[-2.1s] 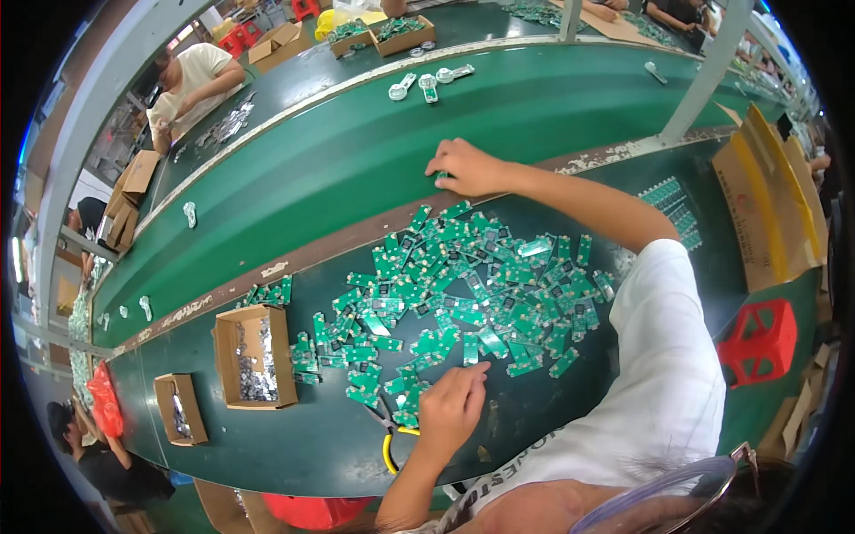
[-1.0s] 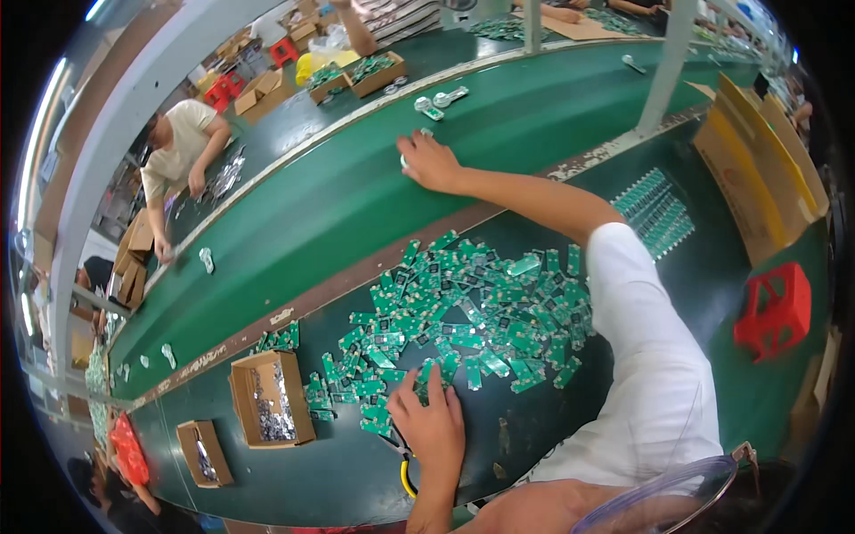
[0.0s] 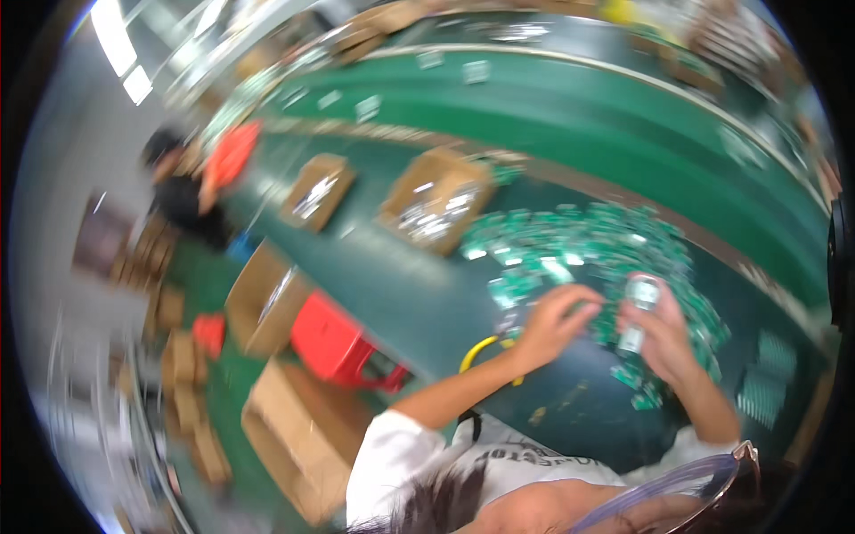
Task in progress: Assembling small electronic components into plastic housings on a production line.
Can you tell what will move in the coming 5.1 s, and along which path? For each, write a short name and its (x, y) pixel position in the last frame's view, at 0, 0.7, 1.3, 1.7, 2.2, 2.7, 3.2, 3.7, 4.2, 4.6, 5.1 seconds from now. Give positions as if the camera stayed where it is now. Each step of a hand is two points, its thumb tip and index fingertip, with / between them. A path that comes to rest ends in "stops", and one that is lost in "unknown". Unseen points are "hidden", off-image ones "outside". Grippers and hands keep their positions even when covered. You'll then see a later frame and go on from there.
white plastic fan housing: (639, 310) (627, 312) (635, 306) (637, 302) (652, 290) (645, 316) (642, 327) (648, 305) (648, 290) (644, 295) (640, 296)
small green circuit board: hidden hidden hidden hidden (592, 318) (581, 328) (580, 322) (572, 328) (585, 308) (593, 320) (590, 325)
left hand: (594, 312)/(597, 303) (605, 334)/(601, 322) (598, 324)/(595, 312) (602, 331)/(600, 319) (594, 327)/(595, 305) (589, 327)/(591, 326) (592, 324)/(592, 328) (591, 330)/(589, 327) (584, 316)/(586, 314) (588, 330)/(585, 321) (588, 332)/(581, 329)
right hand: (631, 309)/(634, 277) (625, 316)/(633, 281) (609, 327)/(600, 306) (612, 334)/(616, 326) (610, 326)/(616, 320) (607, 333)/(604, 325) (604, 328)/(618, 320) (597, 342)/(607, 327) (606, 323)/(611, 320) (600, 330)/(606, 328) (598, 332)/(604, 332)

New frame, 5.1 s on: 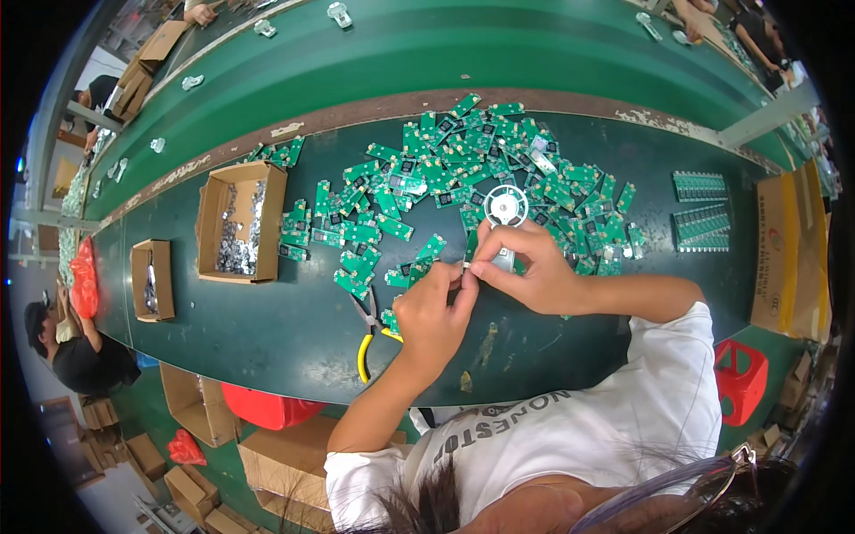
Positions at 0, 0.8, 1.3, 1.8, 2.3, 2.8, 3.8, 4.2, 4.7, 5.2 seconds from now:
white plastic fan housing: (505, 219) (493, 217) (487, 219) (484, 222) (485, 223) (487, 226) (610, 257) (617, 275) (584, 242) (479, 249)
small green circuit board: (465, 267) (468, 265) (469, 265) (468, 264) (469, 261) (470, 264) (473, 284) (449, 277) (466, 280) (487, 282)
left hand: (468, 273)/(457, 275) (471, 272)/(461, 270) (472, 274)/(464, 269) (471, 271)/(463, 268) (470, 271)/(461, 265) (473, 272)/(467, 265) (455, 269)/(453, 273) (412, 247)/(416, 247) (460, 271)/(465, 257) (477, 275)/(471, 271)
right hand: (478, 271)/(485, 269) (475, 271)/(485, 268) (476, 275)/(484, 272) (474, 273)/(481, 271) (475, 267)/(484, 267) (477, 268)/(484, 268) (479, 269)/(470, 264) (464, 265)/(460, 259) (489, 260)/(477, 252) (488, 264)/(479, 253)

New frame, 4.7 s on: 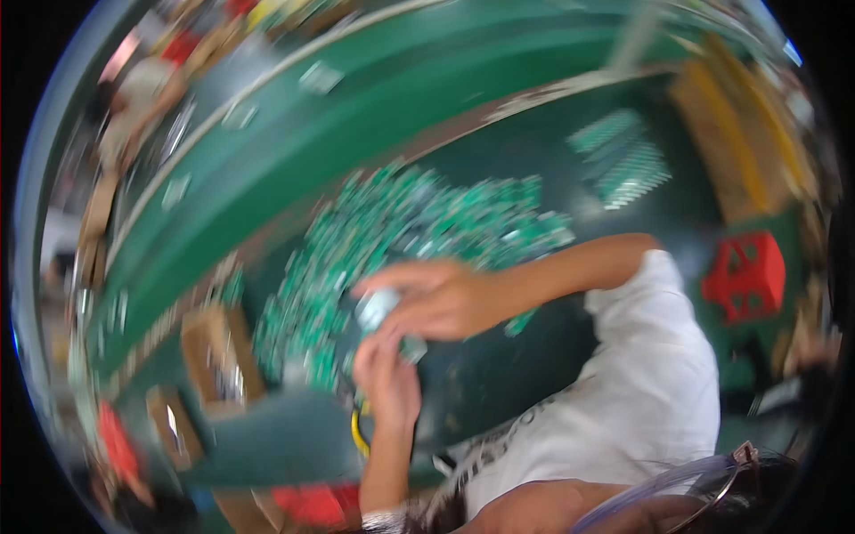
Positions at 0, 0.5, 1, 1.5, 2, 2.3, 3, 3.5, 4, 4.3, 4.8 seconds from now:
white plastic fan housing: (385, 318) (365, 333) (361, 336) (362, 335) (363, 333) (345, 340) (307, 102) (221, 135) stops
white plastic fan housing: hidden hidden hidden hidden hidden (200, 162) (200, 162) (200, 162) (200, 162) (200, 162) (222, 162)
small green circuit board: (402, 345) (414, 342) (418, 341) (418, 343) (421, 345) (410, 347) hidden hidden hidden hidden hidden
left hand: (392, 342)/(393, 327) (408, 338)/(401, 337) (413, 336)/(372, 303) (417, 334)/(371, 303) (417, 333)/(396, 310) (407, 335)/(382, 320) (440, 334)/(440, 313) (387, 345)/(370, 327) (390, 346)/(381, 335) (378, 333)/(368, 332) (358, 334)/(348, 333)
right hand: (406, 324)/(390, 323) (405, 328)/(389, 325) (418, 317)/(405, 314) (423, 325)/(405, 320) (417, 321)/(406, 316) (408, 331)/(377, 298) (332, 87)/(338, 83) (256, 192)/(240, 173) (234, 166)/(226, 148) (238, 163)/(238, 144) (244, 157)/(240, 132)

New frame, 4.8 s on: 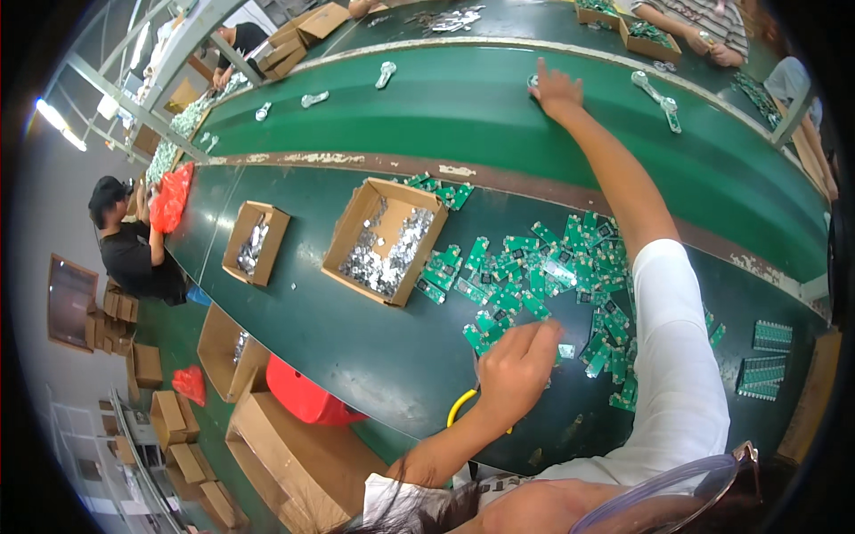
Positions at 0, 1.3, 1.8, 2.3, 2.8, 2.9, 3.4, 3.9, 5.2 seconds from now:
white plastic fan housing: (534, 84) (608, 375) (630, 362) (644, 337) (652, 328) (653, 329) (661, 329) (667, 335) (629, 351)
small green circuit board: hidden hidden hidden hidden (562, 350) (565, 348) (578, 358) (571, 349) (580, 347)
left hand: (558, 333)/(555, 326) (608, 365)/(594, 355) (587, 358)/(575, 343) (590, 356)/(589, 347) (577, 351)/(588, 342) (573, 349)/(583, 340) (589, 373)/(597, 338) (570, 343)/(580, 343) (581, 356)/(574, 354)
right hand: (532, 93)/(542, 71) (633, 327)/(644, 277) (609, 357)/(584, 349) (603, 351)/(604, 351) (600, 350)/(602, 348) (599, 353)/(602, 349) (604, 354)/(608, 344) (609, 351)/(612, 344) (593, 358)/(594, 348)

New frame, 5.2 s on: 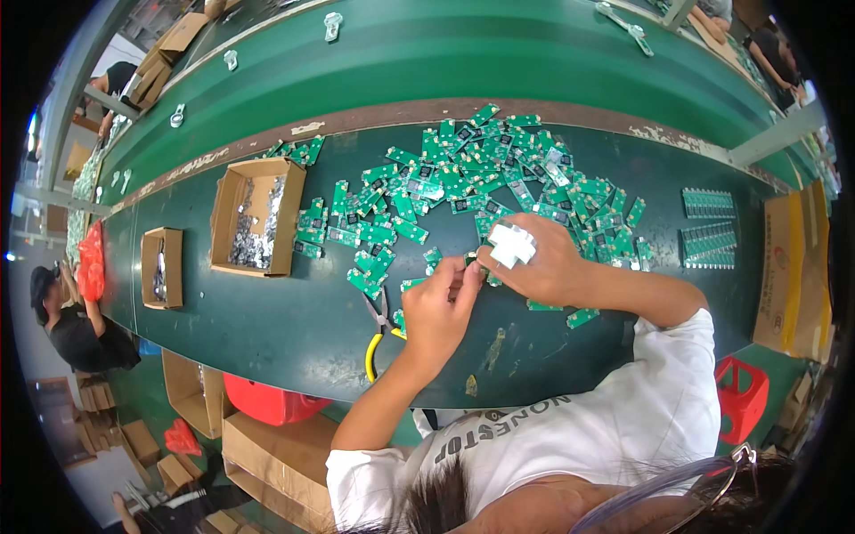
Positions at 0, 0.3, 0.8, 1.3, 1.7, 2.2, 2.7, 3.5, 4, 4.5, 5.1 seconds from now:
white plastic fan housing: (510, 246) (504, 258) (497, 271) (505, 236) (503, 237) (507, 226) (498, 225) (511, 204) (491, 242) (485, 243) (495, 238)
small green circuit board: (472, 259) (471, 263) (471, 264) (475, 261) (474, 257) (486, 249) (483, 245) (483, 237) (494, 281) (486, 273) (495, 270)
left hand: (477, 269)/(470, 269) (473, 271)/(467, 268) (477, 280)/(465, 271) (481, 270)/(468, 276) (480, 268)/(467, 272) (490, 261)/(477, 265) (487, 257)/(472, 256) (484, 254)/(473, 257) (496, 261)/(495, 273) (486, 255)/(495, 260) (494, 259)/(502, 247)
right hand: (492, 266)/(483, 256) (495, 271)/(486, 258) (496, 273)/(485, 254) (501, 272)/(480, 260) (499, 267)/(480, 255) (505, 249)/(493, 244) (500, 246)/(489, 241) (505, 238)/(483, 222) (506, 240)/(488, 235) (508, 247)/(497, 243) (507, 245)/(500, 241)

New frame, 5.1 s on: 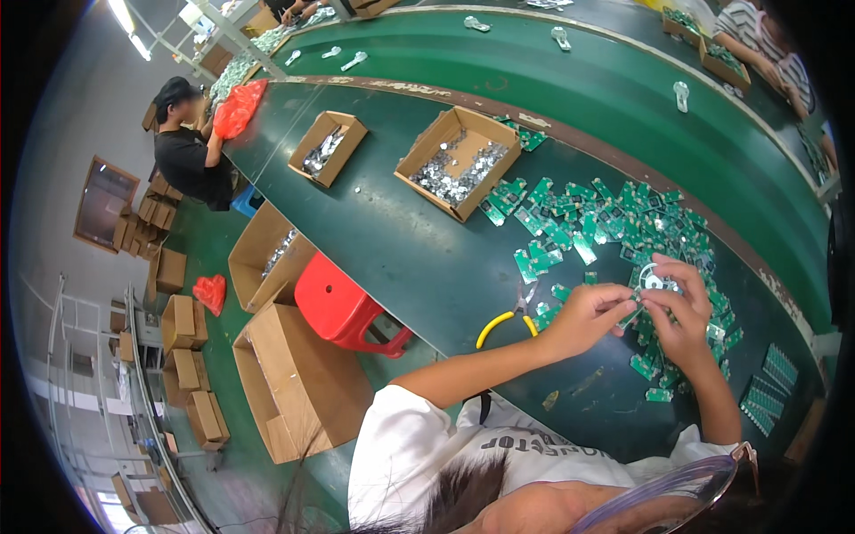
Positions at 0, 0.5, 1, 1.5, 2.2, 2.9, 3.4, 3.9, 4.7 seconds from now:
white plastic fan housing: (648, 288) (642, 291) (637, 289) (638, 288) (716, 102) hidden hidden (719, 121) (719, 121)
red plastic stool: (346, 306) (346, 306) (346, 306) (346, 306) (346, 306) (356, 289) (410, 241) hidden hidden
left hand: (632, 307)/(639, 303) (634, 308)/(636, 290) (632, 312)/(634, 298) (633, 309)/(628, 279) (361, 319)/(362, 316) (347, 307)/(334, 319) (403, 245)/(389, 245) (489, 226)/(485, 206) (502, 335)/(503, 306)
right hand: (646, 302)/(648, 294) (646, 305)/(647, 297) (646, 308)/(648, 298) (639, 299)/(640, 265) (683, 97)/(693, 88) (798, 211)/(800, 194) (737, 206)/(742, 185) (728, 319)/(737, 294) (568, 425)/(576, 391)

